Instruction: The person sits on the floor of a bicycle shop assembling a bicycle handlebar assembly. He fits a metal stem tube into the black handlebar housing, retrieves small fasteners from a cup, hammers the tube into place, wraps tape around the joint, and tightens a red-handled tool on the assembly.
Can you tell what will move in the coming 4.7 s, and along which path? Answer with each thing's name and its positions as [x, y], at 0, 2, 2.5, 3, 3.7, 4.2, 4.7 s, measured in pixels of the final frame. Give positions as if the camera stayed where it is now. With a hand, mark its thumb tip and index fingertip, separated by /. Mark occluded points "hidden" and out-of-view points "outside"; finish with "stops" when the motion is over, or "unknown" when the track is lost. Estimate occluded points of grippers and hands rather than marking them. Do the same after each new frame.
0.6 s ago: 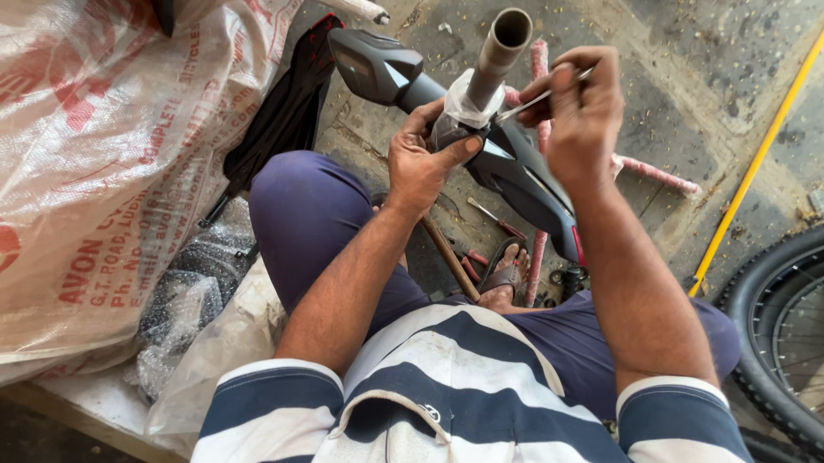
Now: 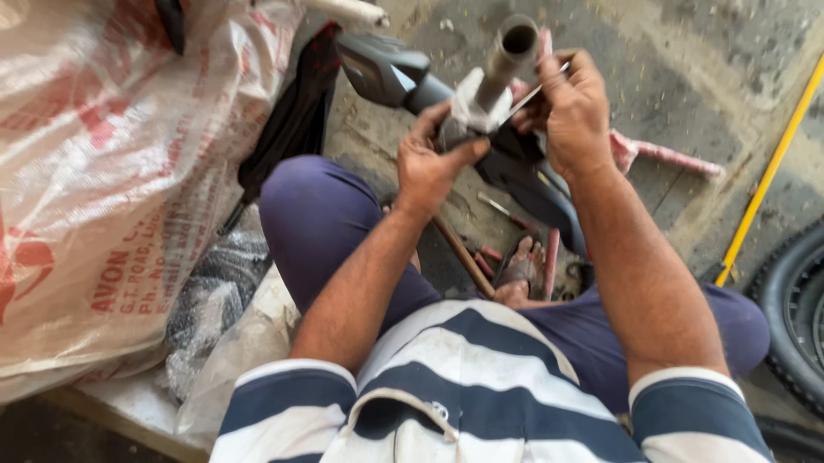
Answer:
bicycle fork with metal stem tube and black-red mudguard: [471, 125] [405, 104] [413, 89] [421, 92] [369, 60] [449, 166] [535, 158]
small steel wrench: [529, 95] hidden hidden [571, 334] [567, 341] hidden hidden
red-handled screwdriver: hidden hidden [357, 224] [357, 224] [357, 224] [357, 224] [340, 204]
left hand: [481, 145]/[462, 101] [430, 152]/[416, 112] [398, 98]/[398, 57] [425, 103]/[401, 57] [363, 79]/[344, 42] [428, 142]/[396, 112] [310, 118]/[308, 128]

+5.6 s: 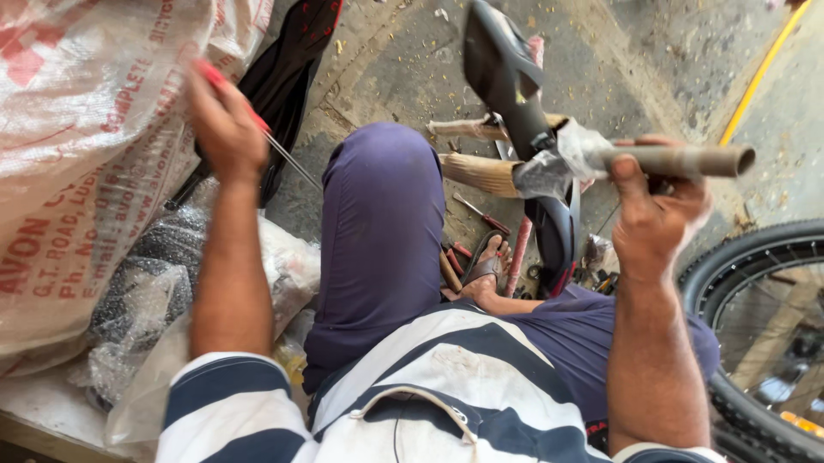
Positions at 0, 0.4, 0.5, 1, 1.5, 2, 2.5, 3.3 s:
bicycle fork with metal stem tube and black-red mudguard: [546, 154] [575, 120] [598, 157] [601, 162] [585, 133] [562, 97] [588, 145] [581, 142]
red-handled screwdriver: [255, 120] [602, 199] [586, 191] [559, 186] [544, 172] [516, 142] [550, 186] [547, 175]
left hand: [227, 73]/[191, 36] [608, 204]/[602, 158] [620, 211]/[599, 181] [595, 208]/[583, 185] [587, 186]/[573, 153] [556, 143]/[536, 132] [590, 202]/[573, 184] [585, 200]/[562, 190]
right hand: [613, 157]/[639, 144] [678, 178]/[698, 170] [689, 182]/[707, 174] [673, 181]/[697, 171] [659, 121]/[693, 109] [631, 76]/[677, 53] [730, 125]/[738, 127] [726, 126]/[739, 127]

